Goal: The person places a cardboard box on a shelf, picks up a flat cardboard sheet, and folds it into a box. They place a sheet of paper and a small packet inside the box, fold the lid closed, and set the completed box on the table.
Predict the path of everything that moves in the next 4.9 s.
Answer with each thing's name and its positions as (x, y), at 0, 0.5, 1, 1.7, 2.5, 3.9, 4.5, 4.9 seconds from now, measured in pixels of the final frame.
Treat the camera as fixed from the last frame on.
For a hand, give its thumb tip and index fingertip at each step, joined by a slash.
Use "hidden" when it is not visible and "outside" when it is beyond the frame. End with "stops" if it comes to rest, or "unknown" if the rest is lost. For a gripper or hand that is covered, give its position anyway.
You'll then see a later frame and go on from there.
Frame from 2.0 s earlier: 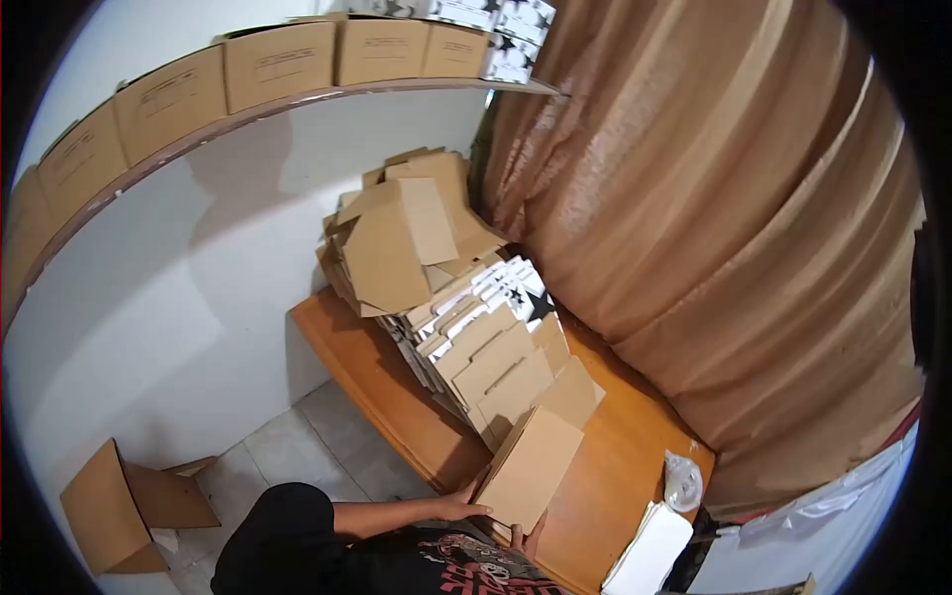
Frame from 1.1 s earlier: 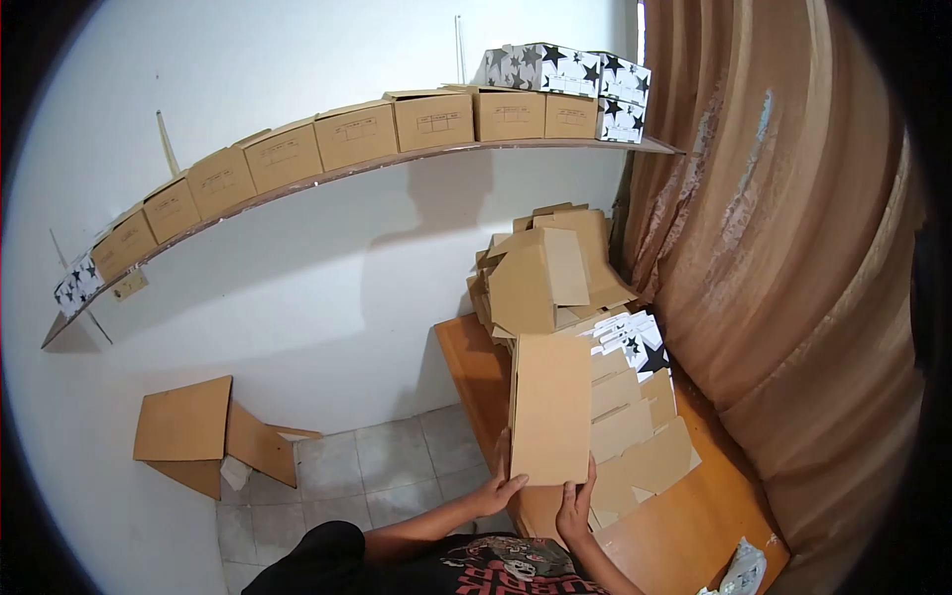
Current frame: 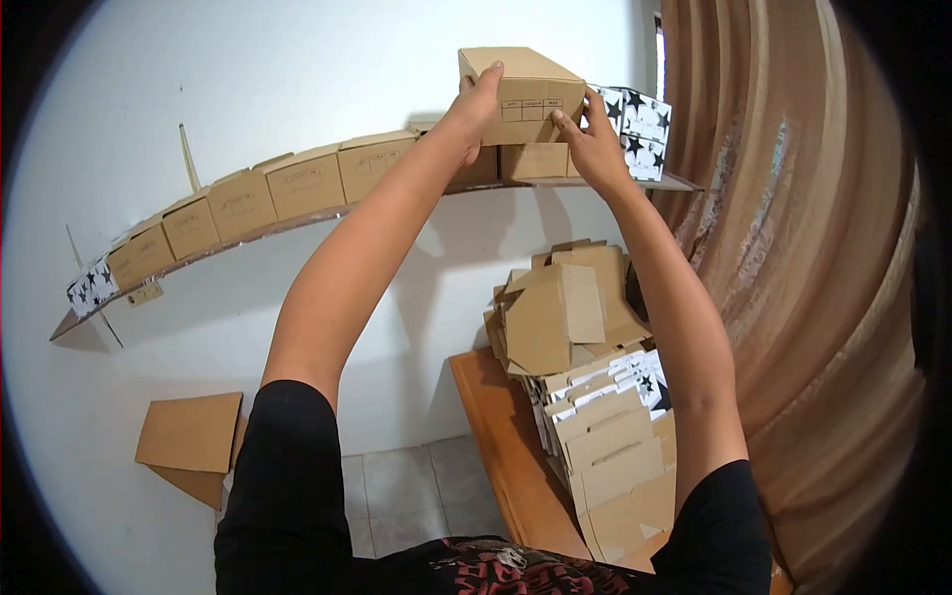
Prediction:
left hand: (500, 64)/(479, 73) (512, 69)/(520, 84) (506, 106)/(481, 80) (505, 127)/(483, 89) (455, 247)/(449, 210) (532, 330)/(541, 311) (617, 485)/(635, 472) (664, 592)/(682, 581)
right hand: (556, 111)/(577, 90) (554, 100)/(570, 90) (550, 105)/(571, 87) (541, 120)/(566, 100) (536, 245)/(550, 224) (584, 359)/(590, 350) (658, 530)/(648, 532) outside

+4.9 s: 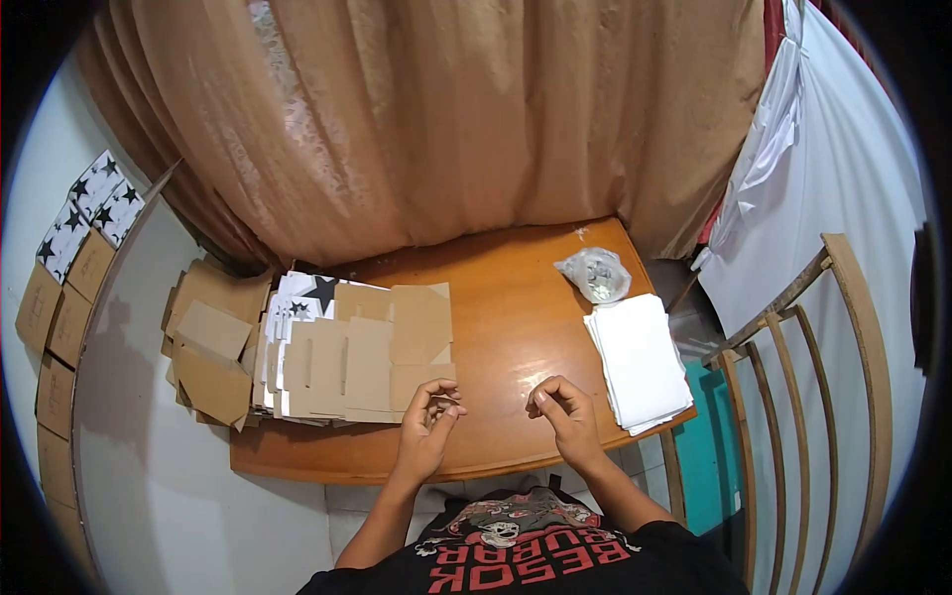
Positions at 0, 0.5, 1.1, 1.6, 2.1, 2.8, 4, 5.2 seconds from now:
foldable brown cardboard box blank: (402, 354) (402, 354) (402, 354) (391, 354) (394, 353) (401, 355) (425, 338) (459, 347)
left hand: (453, 409)/(453, 386) (462, 401)/(460, 378) (412, 426)/(409, 413) (373, 417)/(344, 393) (368, 402)/(345, 381) (368, 387)/(348, 368) (380, 338)/(376, 333) (424, 357)/(424, 353)
right hand: (536, 395)/(532, 405) (536, 385)/(533, 394) (447, 415)/(448, 415) (417, 409)/(427, 393) (416, 416)/(422, 405) (443, 424)/(449, 415) (475, 399)/(487, 384) (520, 376)/(528, 357)

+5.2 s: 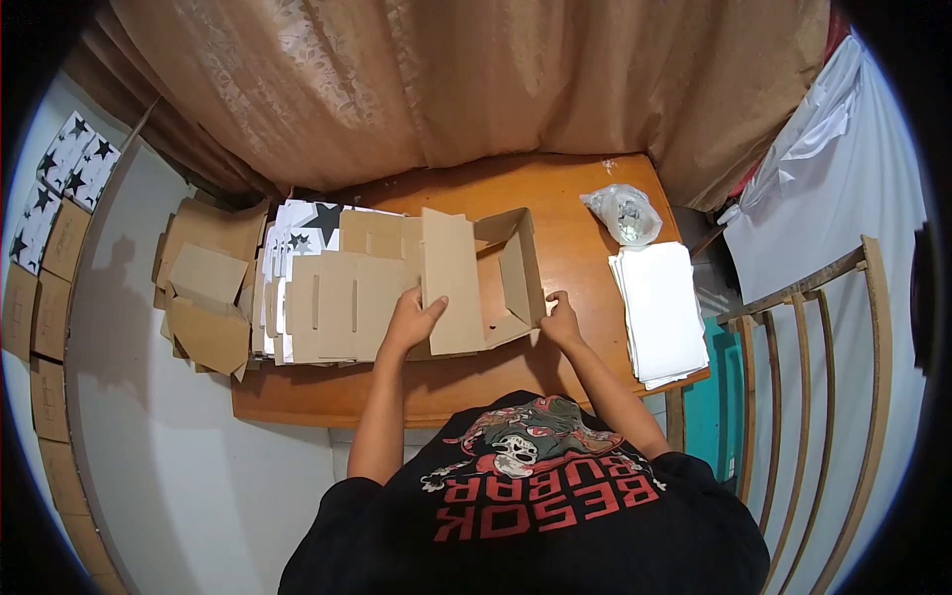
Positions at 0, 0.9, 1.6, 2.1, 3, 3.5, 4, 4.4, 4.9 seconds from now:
foldable brown cardboard box blank: (479, 284) (482, 314) (524, 320) (515, 310) (520, 311) (525, 310) (509, 305) stops
left hand: (444, 298)/(442, 293) (485, 301)/(473, 290) (474, 294)/(488, 296) (472, 297)/(478, 302) (493, 344)/(490, 310) (491, 370)/(491, 353) (499, 349)/(475, 305) (489, 359)/(467, 310) (485, 360)/(460, 312)
right hand: (543, 318)/(552, 298) (501, 334)/(503, 305) (560, 319)/(577, 306) (549, 318)/(552, 289) (554, 311)/(561, 298) (557, 309)/(563, 288) (538, 341)/(553, 302) (560, 331)/(571, 310) (555, 337)/(564, 317)

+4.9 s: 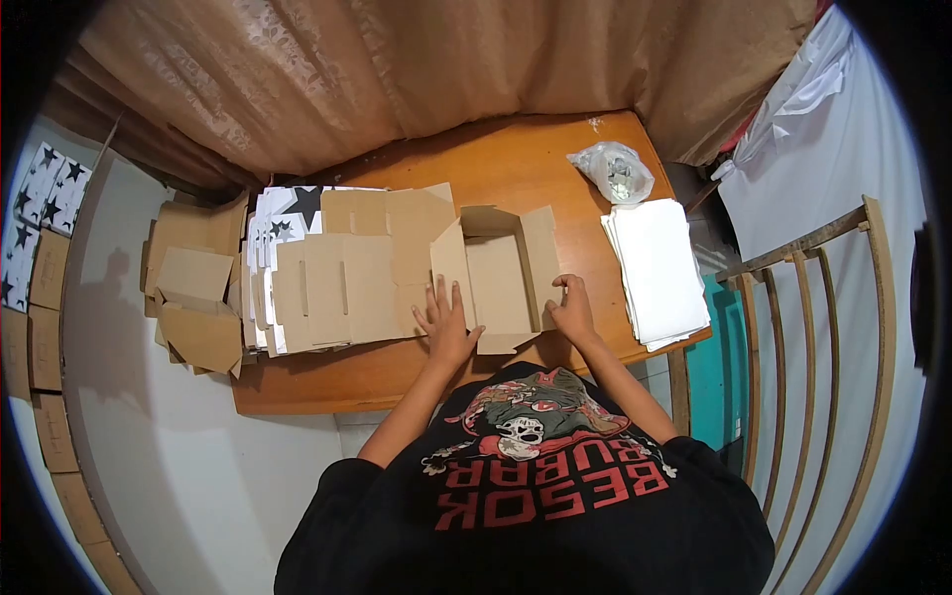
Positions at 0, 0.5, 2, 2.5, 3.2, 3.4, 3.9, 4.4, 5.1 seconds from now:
foldable brown cardboard box blank: (497, 277) (496, 276) (483, 280) (487, 267) (480, 258) (480, 262) (479, 264) (482, 267) (488, 270)
left hand: (480, 331)/(450, 284) (500, 349)/(470, 285) (481, 321)/(465, 278) (474, 332)/(489, 297) (487, 328)/(493, 319) (486, 317)/(486, 313) (491, 304)/(487, 274) (491, 300)/(484, 295) (502, 303)/(499, 296)
right hand: (551, 302)/(559, 282) (543, 308)/(547, 272) (508, 336)/(520, 286) (517, 321)/(535, 273) (519, 296)/(515, 274) (523, 297)/(515, 276) (518, 285)/(498, 270) (511, 282)/(497, 270) (519, 286)/(508, 260)

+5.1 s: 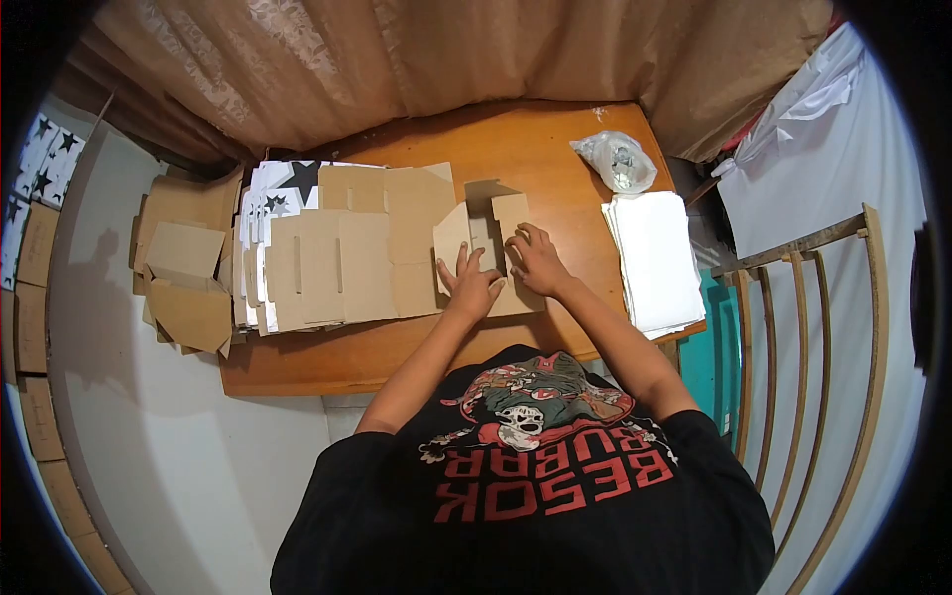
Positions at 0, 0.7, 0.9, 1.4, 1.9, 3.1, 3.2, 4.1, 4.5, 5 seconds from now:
foldable brown cardboard box blank: (488, 251) (505, 277) (506, 280) (503, 278) (504, 278) (516, 273) (517, 273) (510, 274) stops
left hand: (501, 285)/(499, 278) (467, 290)/(436, 253) (472, 288)/(441, 250) (468, 289)/(448, 244) (503, 291)/(500, 270) (518, 302)/(497, 248) (524, 306)/(504, 249) (515, 305)/(508, 256) (510, 302)/(511, 261) (508, 303)/(510, 264)
right hand: (519, 269)/(510, 242) (529, 236)/(532, 196) (522, 240)/(515, 210) (520, 262)/(511, 237) (509, 277)/(516, 236) (516, 259)/(521, 206) (519, 261)/(521, 209) (517, 249)/(524, 218) stops

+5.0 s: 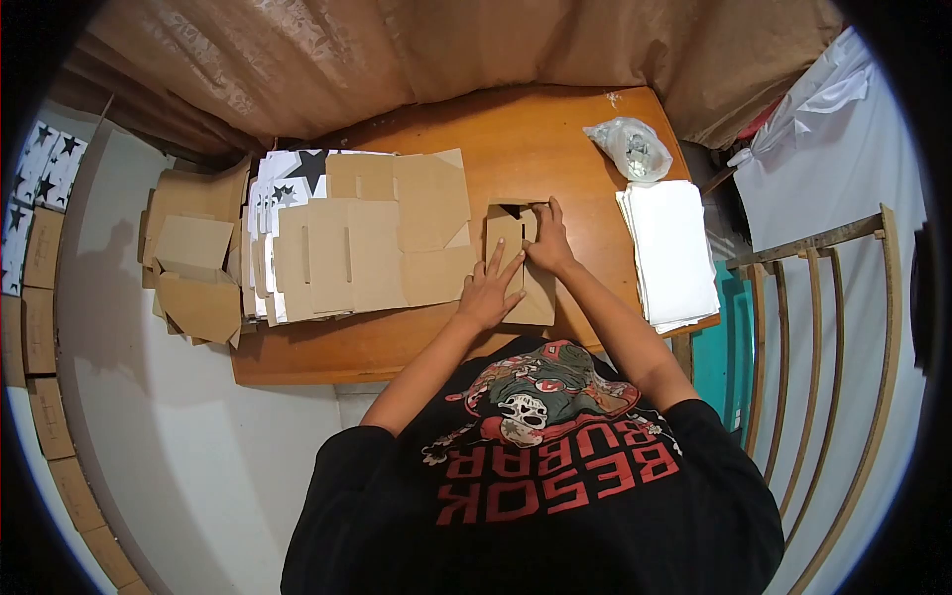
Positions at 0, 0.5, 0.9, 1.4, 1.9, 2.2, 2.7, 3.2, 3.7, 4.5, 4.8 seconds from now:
foldable brown cardboard box blank: (519, 265) (520, 260) (527, 261) (525, 268) (525, 268) (526, 264) (529, 265) (526, 266) (528, 263) (535, 250) (539, 246)
left hand: (519, 293)/(521, 253) (516, 300)/(517, 266) (525, 302)/(505, 248) (518, 311)/(500, 251) (523, 307)/(486, 260) (509, 278)/(484, 238) (522, 235)/(527, 221) (489, 243)/(476, 242) (494, 250)/(524, 261) (490, 246)/(522, 250) (491, 257)/(512, 251)
right hand: (525, 242)/(537, 206) (523, 239)/(533, 201) (535, 239)/(555, 209) (543, 288)/(555, 245) (535, 300)/(550, 254) (540, 301)/(558, 255) (565, 290)/(576, 268) (568, 307)/(558, 312) (569, 286)/(559, 281) (581, 257)/(553, 248) (576, 250)/(552, 245)

